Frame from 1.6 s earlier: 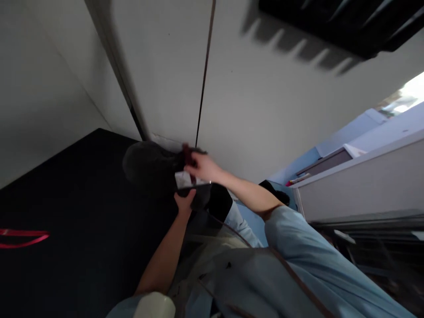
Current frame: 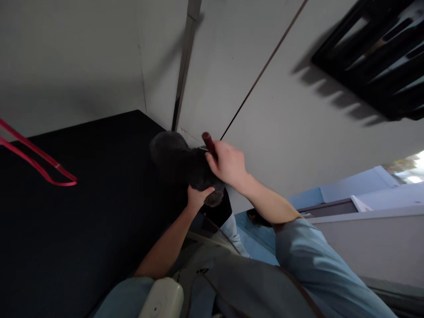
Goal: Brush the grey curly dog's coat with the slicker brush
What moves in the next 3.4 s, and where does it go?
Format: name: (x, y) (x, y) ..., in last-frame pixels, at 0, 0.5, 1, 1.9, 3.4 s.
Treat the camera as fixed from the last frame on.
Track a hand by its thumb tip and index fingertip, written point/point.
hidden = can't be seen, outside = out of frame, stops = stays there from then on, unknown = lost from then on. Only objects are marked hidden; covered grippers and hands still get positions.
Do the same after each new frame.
slicker brush with red handle: (211, 149) (209, 141) (197, 150) (197, 171) (172, 140)
grey curly dog: (185, 165) (187, 165) (183, 167) hidden (168, 133)
right hand: (202, 161)/(204, 157) (204, 156)/(206, 152) (200, 158)/(202, 154) (201, 144)/(202, 142) (174, 160)/(165, 158)

